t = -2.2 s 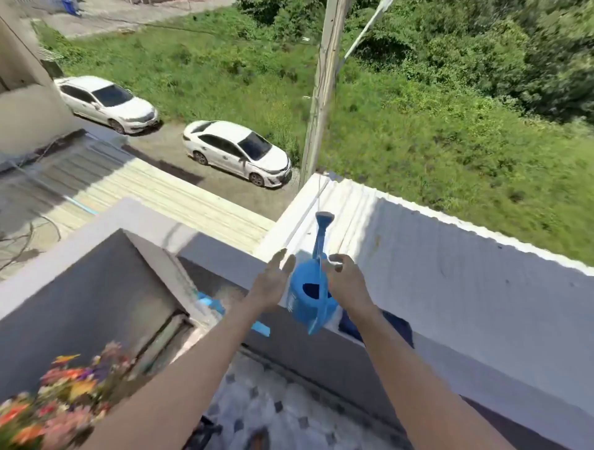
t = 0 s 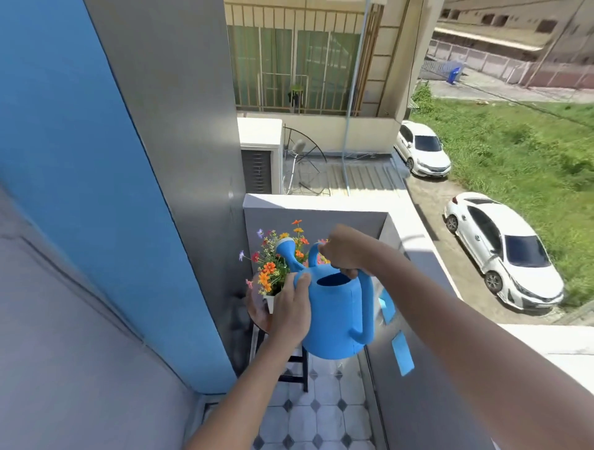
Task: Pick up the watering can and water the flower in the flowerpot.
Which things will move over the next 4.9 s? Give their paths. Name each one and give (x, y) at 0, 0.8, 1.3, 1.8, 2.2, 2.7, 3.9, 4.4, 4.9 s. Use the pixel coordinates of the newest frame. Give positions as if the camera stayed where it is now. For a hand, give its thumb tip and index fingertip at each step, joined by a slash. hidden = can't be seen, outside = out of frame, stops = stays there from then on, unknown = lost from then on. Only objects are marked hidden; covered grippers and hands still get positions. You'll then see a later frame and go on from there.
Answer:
blue watering can: (334, 308) (326, 308) (341, 311) (376, 330) (356, 337) (328, 346) (353, 333) (367, 319) (364, 317)
left hand: (303, 273)/(312, 279) (294, 270)/(303, 282) (312, 273)/(319, 286) (346, 285)/(354, 294) (325, 295)/(333, 307) (296, 305)/(301, 307) (321, 289)/(329, 305) (338, 277)/(343, 293) (337, 276)/(342, 290)
right hand: (327, 248)/(333, 257) (321, 257)/(327, 265) (337, 266)/(335, 251) (368, 281)/(367, 271) (348, 268)/(354, 276) (314, 273)/(322, 282) (338, 266)/(346, 273) (355, 252)/(362, 262) (354, 252)/(362, 268)

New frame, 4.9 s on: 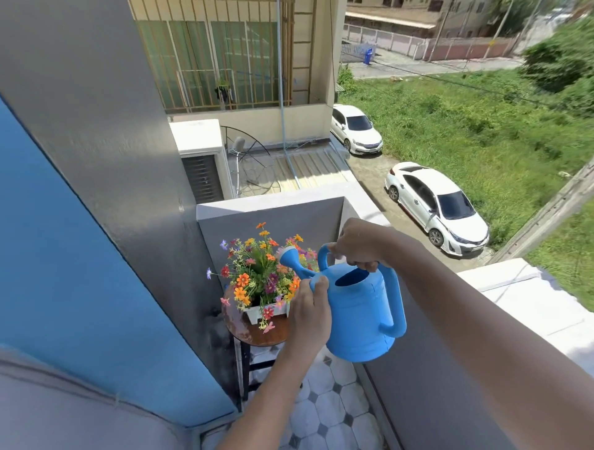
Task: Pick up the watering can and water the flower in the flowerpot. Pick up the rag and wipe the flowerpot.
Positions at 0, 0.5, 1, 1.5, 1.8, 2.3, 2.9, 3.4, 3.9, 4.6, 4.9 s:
blue watering can: (358, 309) (367, 328) (398, 294) (473, 301) (469, 295) (461, 289) stops
dark blue rag: (520, 408) (520, 408) (520, 408) (520, 408) (520, 408) (520, 408) (520, 408) (523, 405) (381, 323) (319, 299) (318, 284)
white flowerpot with colorful flowers: (263, 281) (263, 281) (263, 281) (263, 281) (263, 281) (263, 281) (263, 281) (263, 281) (263, 281) (258, 295) (255, 278)
left hand: (324, 276)/(330, 287) (338, 297)/(339, 300) (398, 270)/(389, 272) (466, 274)/(455, 292) (466, 270)/(460, 281) (458, 262)/(459, 270) (551, 332)/(551, 335) (499, 392)/(509, 383) (353, 313)/(354, 319) (286, 312)/(289, 310) (268, 299)/(274, 289)
right hand: (334, 247)/(346, 262) (353, 271)/(361, 284) (419, 253)/(412, 275) (503, 272)/(485, 284) (501, 271)/(480, 277) (486, 262)/(464, 269) (542, 381)/(543, 379) (531, 400)/(532, 408) (388, 320)/(388, 326) (320, 293)/(318, 295) (320, 282)/(319, 277)

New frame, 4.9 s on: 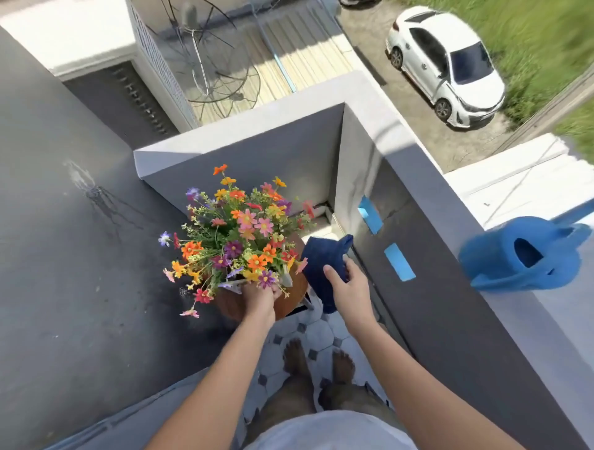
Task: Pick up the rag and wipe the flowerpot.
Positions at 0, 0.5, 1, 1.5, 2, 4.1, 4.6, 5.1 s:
dark blue rag: (325, 266) (344, 196) (346, 207) (358, 200) (375, 156) (368, 209) (419, 155) (414, 210)
white flowerpot with colorful flowers: (241, 246) (238, 202) (220, 162) (232, 152) (238, 165) (234, 145) (242, 153) (251, 170)
left hand: (261, 288)/(266, 274) (273, 263)/(288, 258) (284, 215)/(300, 211) (289, 217)/(308, 214) (301, 235)/(315, 237) (295, 225)/(315, 219) (240, 225)/(232, 248) (249, 215)/(286, 238)
right hand: (327, 267)/(326, 261) (338, 184)/(330, 202) (338, 209)/(330, 189) (351, 201)/(348, 183) (378, 138)/(363, 130) (369, 189)/(357, 193) (424, 102)/(415, 146) (380, 178)/(415, 176)

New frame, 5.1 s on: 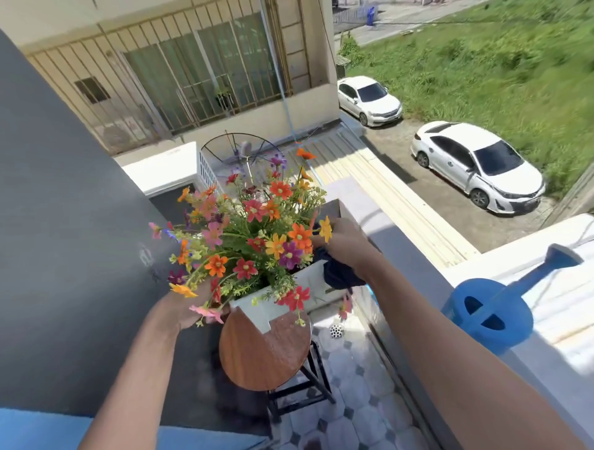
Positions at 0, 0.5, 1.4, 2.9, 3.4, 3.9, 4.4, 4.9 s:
dark blue rag: (339, 266) (316, 261) (320, 243) (331, 214) (319, 236) (318, 262) (326, 231) (333, 265)
white flowerpot with colorful flowers: (258, 251) (266, 233) (254, 225) (256, 231) (251, 228) (255, 223) (248, 219) (254, 238)
left hand: (220, 265)/(250, 284) (263, 271)/(275, 282) (278, 267)/(282, 274) (278, 272)/(280, 278) (274, 274)/(274, 279) (280, 266)/(284, 273) (244, 267)/(238, 273) (226, 276)/(221, 288)
right hand: (313, 245)/(329, 242) (307, 242)/(319, 257) (306, 244)/(300, 243) (323, 211)/(321, 206) (315, 226)/(305, 232) (307, 256)/(309, 243) (328, 205)/(320, 220) (307, 235)/(323, 234)

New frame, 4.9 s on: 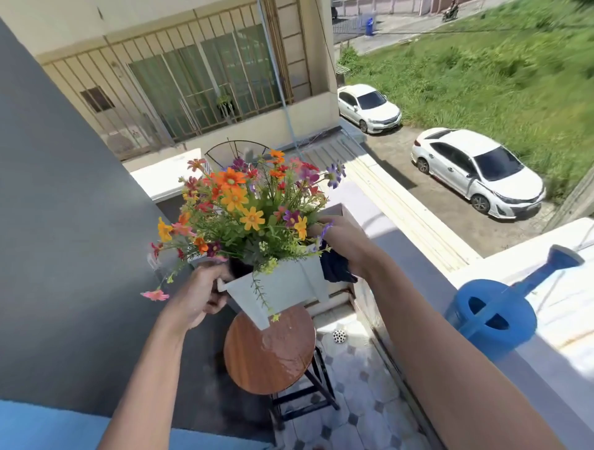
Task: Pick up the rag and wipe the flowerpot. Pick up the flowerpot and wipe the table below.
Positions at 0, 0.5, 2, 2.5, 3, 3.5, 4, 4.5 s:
dark blue rag: (337, 263) (325, 278) (304, 258) (320, 235) (315, 244) (296, 261) (288, 288) (278, 295)
white flowerpot with colorful flowers: (260, 237) (284, 226) (244, 221) (243, 225) (244, 225) (230, 234) (215, 244) (210, 263)
left hand: (233, 274)/(229, 284) (240, 269)/(245, 280) (264, 272)/(270, 274) (261, 282)/(264, 282) (222, 284)/(216, 288) (187, 283)/(191, 288) (200, 290)/(203, 290) (194, 287)/(200, 282)
right hand: (311, 235)/(327, 233) (326, 246)/(326, 254) (300, 261)/(301, 242) (317, 236)/(321, 220) (314, 211)/(304, 211) (287, 236)/(282, 237) (285, 271)/(278, 275) (270, 309)/(271, 303)

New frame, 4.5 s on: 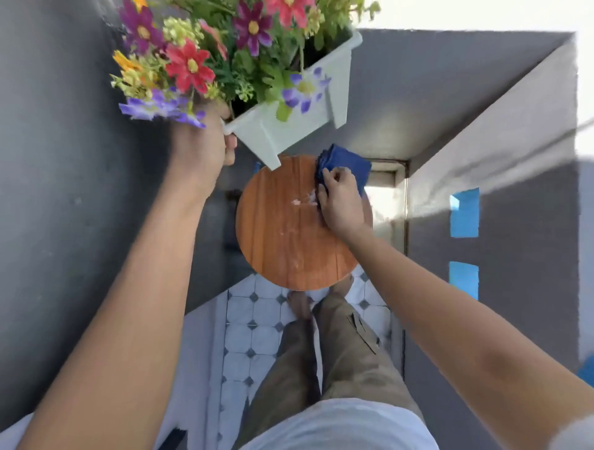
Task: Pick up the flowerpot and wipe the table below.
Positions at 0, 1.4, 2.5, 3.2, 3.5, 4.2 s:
dark blue rag: (343, 170) (300, 180) (318, 233) (352, 194) (281, 258) (261, 238)
white flowerpot with colorful flowers: (255, 74) (234, 105) (250, 133) (244, 124) (246, 117) (238, 112)
left hand: (210, 119)/(225, 118) (202, 151)/(206, 154) (221, 189)/(223, 194) (216, 179)/(221, 182) (217, 164)/(221, 167) (211, 155)/(213, 160)
right hand: (323, 188)/(326, 176) (315, 196)/(312, 184) (317, 259)/(315, 249) (341, 212)/(340, 207) (286, 294)/(279, 283) (261, 266)/(255, 258)

